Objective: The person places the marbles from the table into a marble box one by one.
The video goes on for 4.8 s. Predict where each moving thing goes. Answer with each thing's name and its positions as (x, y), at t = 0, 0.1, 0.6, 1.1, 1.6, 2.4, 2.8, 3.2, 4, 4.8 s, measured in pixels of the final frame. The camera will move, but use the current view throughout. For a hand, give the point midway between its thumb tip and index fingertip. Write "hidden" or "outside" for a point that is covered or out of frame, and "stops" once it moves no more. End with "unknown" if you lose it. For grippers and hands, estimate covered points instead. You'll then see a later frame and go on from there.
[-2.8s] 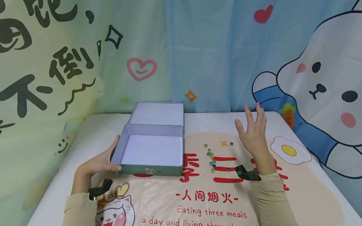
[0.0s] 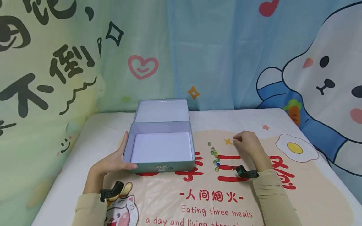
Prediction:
blue glass marble: (235, 140) (235, 140) (235, 140) (233, 141) (234, 140) (234, 140) (232, 137) (230, 134) (220, 132) (215, 132)
right hand: (236, 140) (237, 140) (237, 139) (235, 140) (235, 139) (235, 138) (234, 136) (232, 134) (222, 132) (218, 132)

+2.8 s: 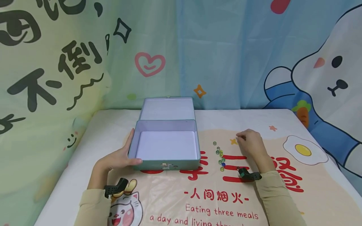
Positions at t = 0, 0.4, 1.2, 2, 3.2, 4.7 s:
blue glass marble: (238, 137) (237, 134) (227, 132) (222, 132) (213, 135) (189, 137)
right hand: (240, 136) (238, 134) (228, 132) (224, 132) (216, 135) (191, 137)

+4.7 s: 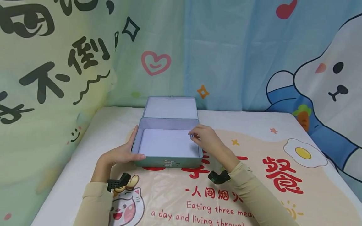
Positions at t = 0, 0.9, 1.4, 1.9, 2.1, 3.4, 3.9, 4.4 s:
blue glass marble: (192, 136) (184, 140) (184, 145) (184, 147) (183, 148) hidden hidden hidden
right hand: (194, 136) (188, 143) (190, 145) (189, 147) (188, 147) (190, 149) (189, 148) (184, 146)

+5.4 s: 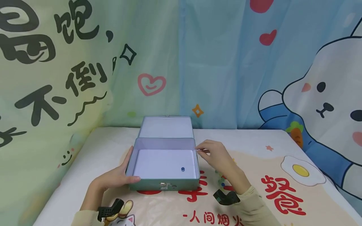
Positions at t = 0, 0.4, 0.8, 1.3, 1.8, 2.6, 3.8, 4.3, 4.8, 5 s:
clear greenish glass marble: (213, 162) (213, 162) (213, 162) (213, 162) (213, 162) (213, 162) (214, 160) (215, 154) (214, 156) (214, 157)
right hand: (200, 150) (213, 148) (225, 149) (227, 152) (224, 159) (219, 158) (216, 158) (217, 154) (216, 155) (216, 156)

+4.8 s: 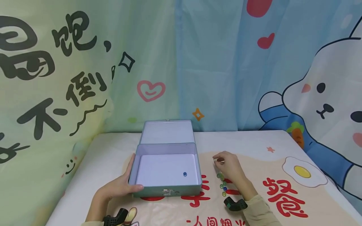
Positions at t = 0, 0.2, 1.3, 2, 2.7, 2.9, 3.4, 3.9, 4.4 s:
clear greenish glass marble: (215, 160) (215, 161) (212, 159) (211, 157) (207, 157) (206, 157) (201, 159) (191, 162) (183, 165)
right hand: (218, 159) (217, 160) (214, 158) (213, 155) (209, 156) (208, 156) (204, 158) (194, 162) (186, 165)

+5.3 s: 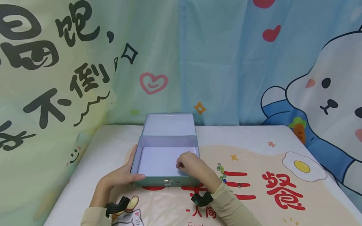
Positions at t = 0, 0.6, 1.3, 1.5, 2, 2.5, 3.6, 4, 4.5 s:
right hand: (183, 167) (185, 172) (185, 173) (185, 172) (184, 171) (181, 164) (212, 153) (226, 157) (241, 169)

